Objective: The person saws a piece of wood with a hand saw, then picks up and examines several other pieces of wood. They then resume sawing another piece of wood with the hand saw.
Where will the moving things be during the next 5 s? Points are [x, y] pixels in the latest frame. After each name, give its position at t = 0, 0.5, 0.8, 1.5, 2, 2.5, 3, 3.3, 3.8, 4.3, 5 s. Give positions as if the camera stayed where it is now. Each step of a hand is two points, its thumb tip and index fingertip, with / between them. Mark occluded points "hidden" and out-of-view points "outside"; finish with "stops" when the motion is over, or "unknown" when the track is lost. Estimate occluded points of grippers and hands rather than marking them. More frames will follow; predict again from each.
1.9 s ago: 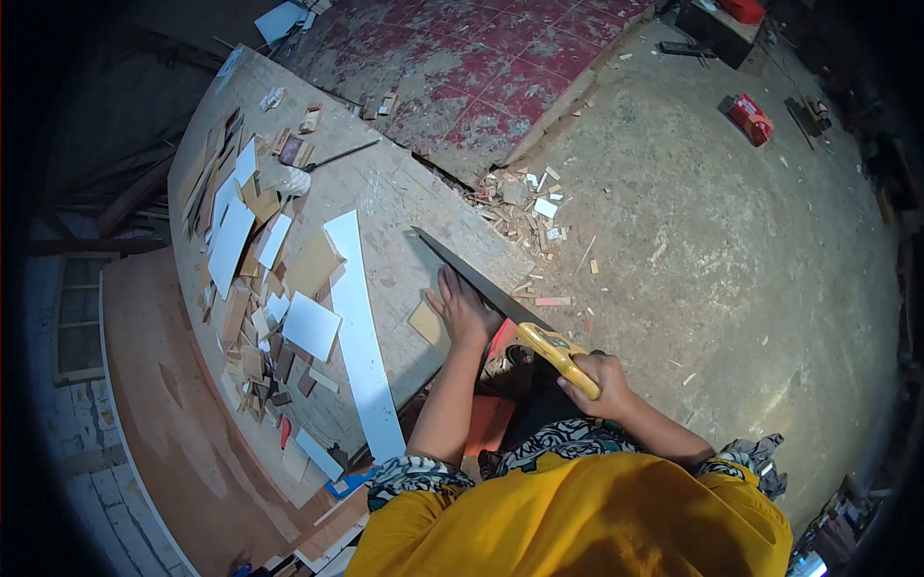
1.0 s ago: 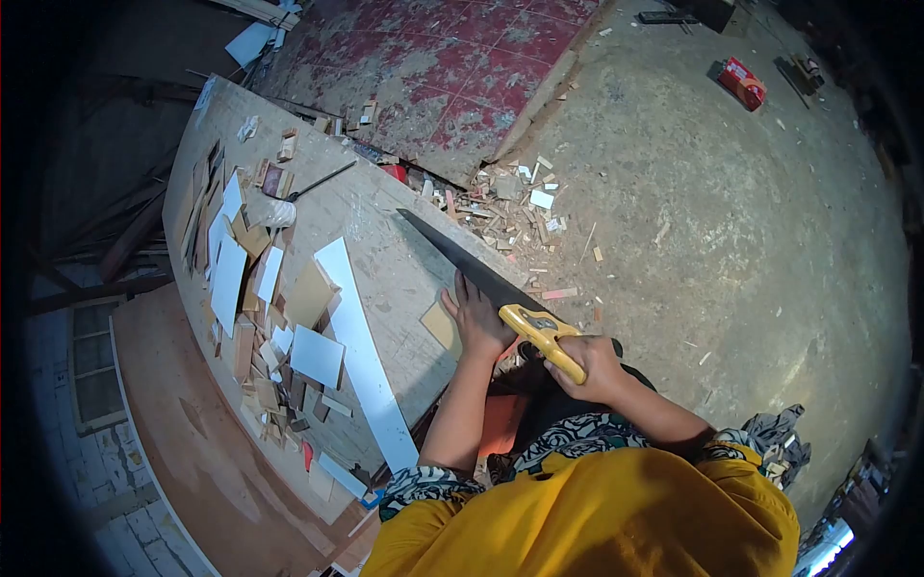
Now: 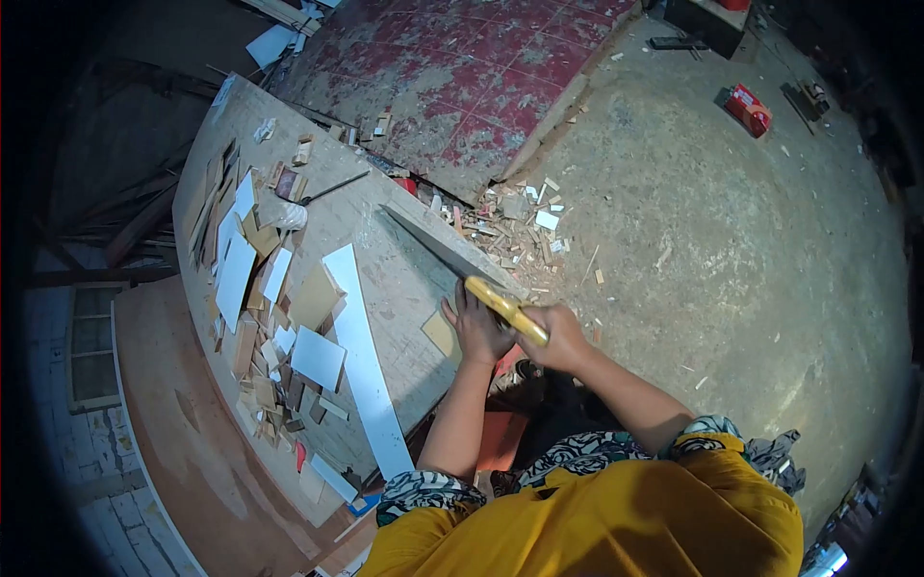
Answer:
hand saw with yellow handle: [468, 277] [495, 293] [476, 280] [475, 281] [518, 305] [513, 293] [518, 298] [519, 299] [518, 307] [512, 309] [510, 298]
left hand: [517, 324]/[488, 283] [516, 321]/[483, 279] [515, 319]/[478, 279] [511, 320]/[477, 278] [517, 320]/[464, 274] [517, 312]/[456, 266] [513, 314]/[458, 267] stops
right hand: [519, 334]/[525, 328] [547, 358]/[550, 350] [532, 338]/[534, 333] [528, 335]/[532, 324] [571, 369]/[576, 363] [568, 353]/[573, 351] [569, 361]/[575, 362] [571, 362]/[577, 363] [566, 369]/[573, 366] [564, 374]/[570, 367] [561, 356]/[569, 354]

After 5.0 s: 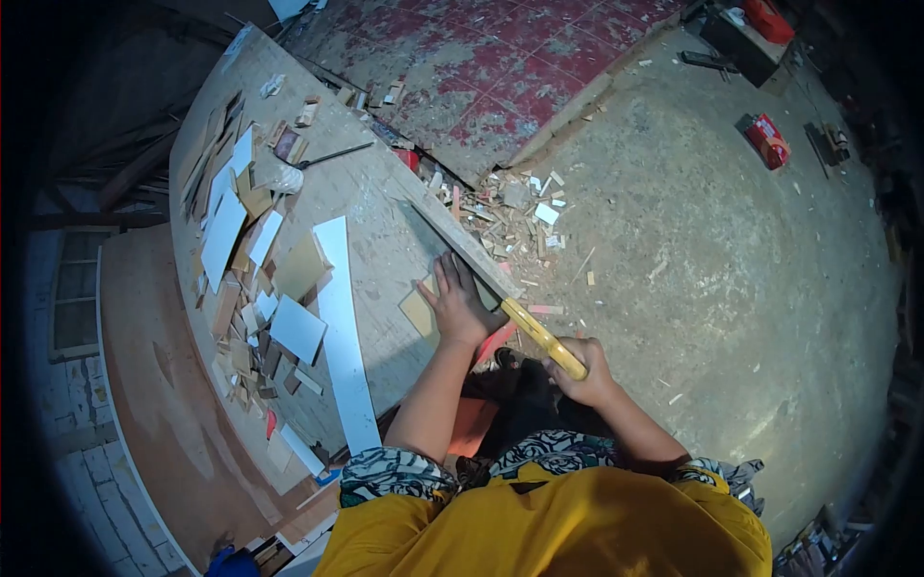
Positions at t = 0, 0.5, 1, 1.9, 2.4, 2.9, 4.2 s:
hand saw with yellow handle: [502, 299] [474, 279] [476, 277] [468, 269] [467, 274] [516, 311] [510, 300]
left hand: [504, 311]/[457, 259] [498, 303]/[469, 272] [489, 296]/[464, 264] [495, 301]/[465, 264] [497, 300]/[465, 265] [510, 308]/[473, 262] [496, 304]/[462, 266]
right hand: [546, 365]/[555, 364] [520, 354]/[525, 345] [519, 351]/[524, 344] [516, 342]/[518, 337] [513, 344]/[518, 340] [561, 381]/[564, 375] [554, 367]/[556, 345]

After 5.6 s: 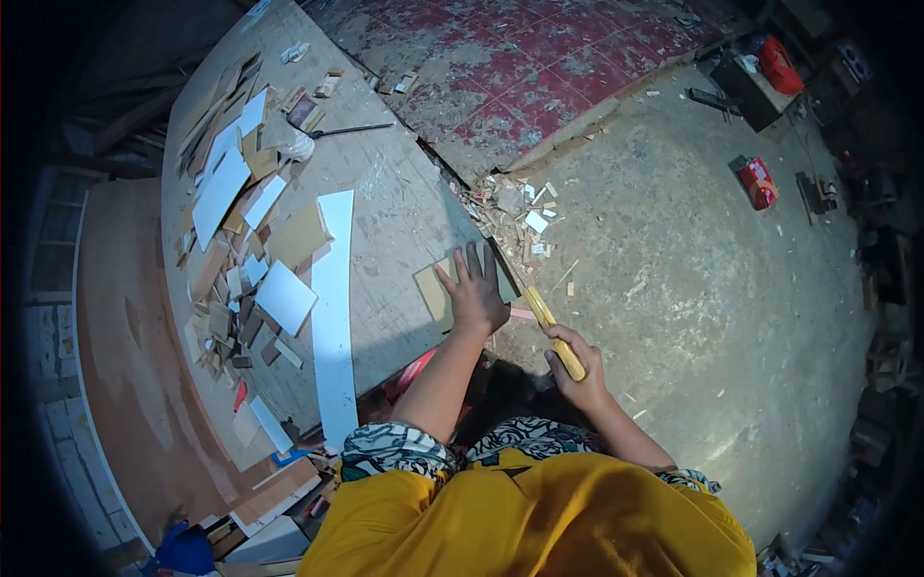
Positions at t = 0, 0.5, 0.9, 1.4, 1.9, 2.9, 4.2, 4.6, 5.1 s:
hand saw with yellow handle: [531, 297] [524, 287] [516, 276] [519, 285] [514, 294] [516, 277] [494, 254] [487, 279] [512, 270]

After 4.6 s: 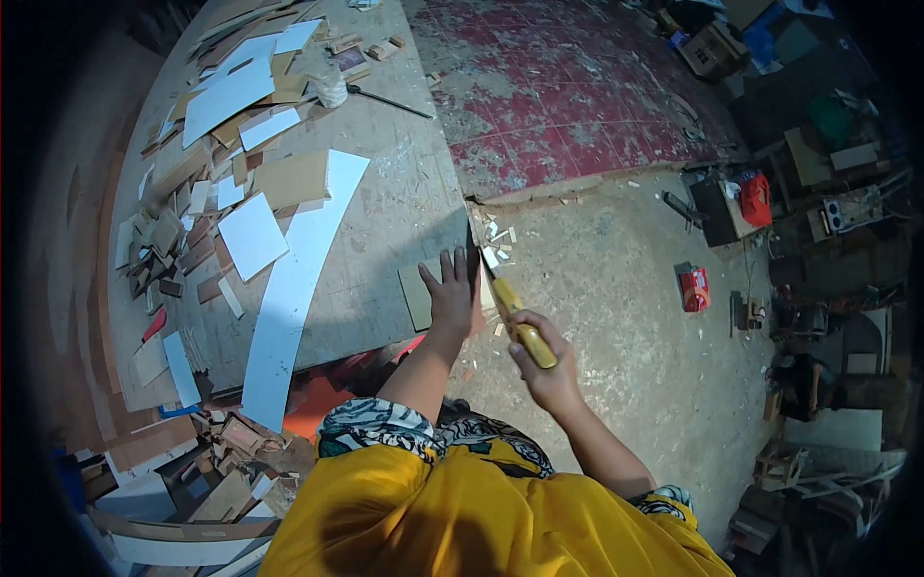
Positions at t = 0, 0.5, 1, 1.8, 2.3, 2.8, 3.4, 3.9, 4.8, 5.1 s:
hand saw with yellow handle: [504, 294] [528, 294] [521, 267] [503, 265] [501, 268] [486, 269] [507, 278] [514, 282] [512, 266] [507, 265]
right hand: [512, 346]/[516, 319] [540, 340]/[543, 315] [528, 308]/[531, 286] [508, 311]/[515, 285] [504, 309]/[510, 285] [483, 315]/[490, 288] [507, 328]/[514, 305] [520, 328]/[525, 304] [523, 315]/[528, 290] [515, 312]/[519, 288]

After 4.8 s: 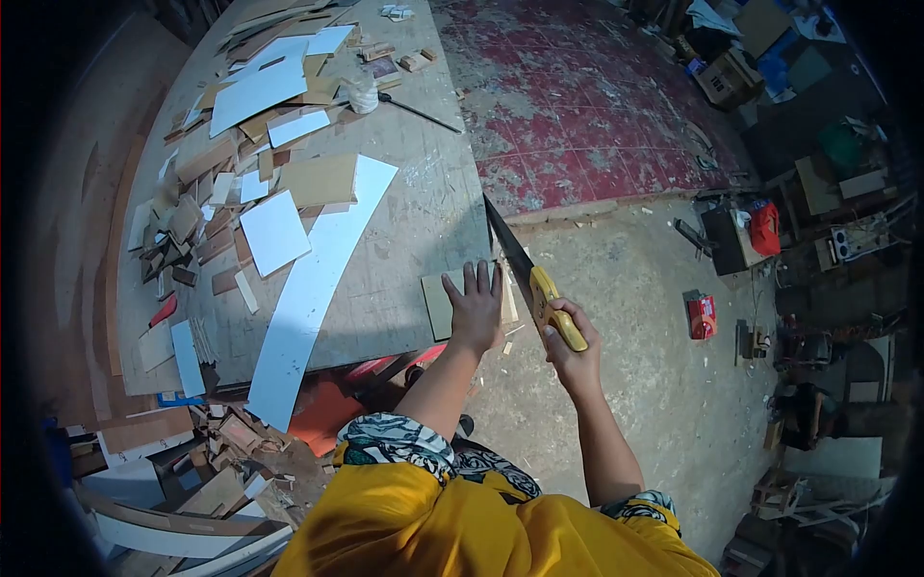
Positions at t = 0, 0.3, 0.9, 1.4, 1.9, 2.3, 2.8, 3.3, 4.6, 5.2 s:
hand saw with yellow handle: [537, 281] [531, 280] [519, 299] [535, 331] [551, 334] [550, 339] [536, 305] [535, 291] [524, 261] [527, 291]
right hand: [545, 329]/[551, 305] [537, 326]/[542, 303] [519, 342]/[527, 318] [539, 382]/[546, 364] [553, 391]/[560, 365] [547, 396]/[556, 374] [539, 355]/[546, 334] [534, 332]/[542, 307] [527, 298]/[534, 278] [525, 332]/[534, 309]

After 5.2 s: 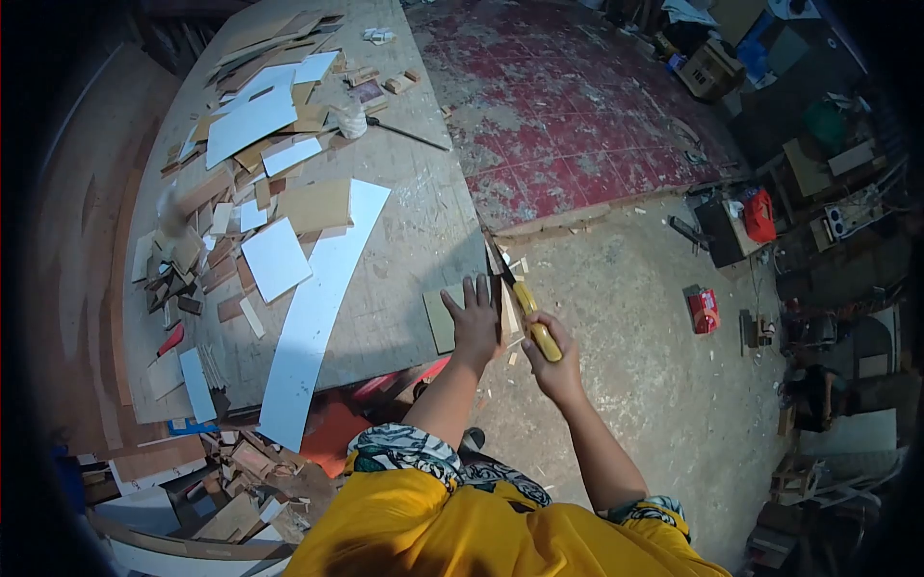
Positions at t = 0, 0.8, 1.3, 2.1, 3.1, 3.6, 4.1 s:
hand saw with yellow handle: [523, 299] [524, 294] [522, 297] [519, 283] [516, 303] [525, 298] [510, 265]
right hand: [523, 338]/[530, 315] [524, 335]/[531, 312] [525, 344]/[531, 321] [523, 323]/[528, 303] [520, 342]/[524, 317] [526, 344]/[532, 319] [513, 295]/[518, 274]

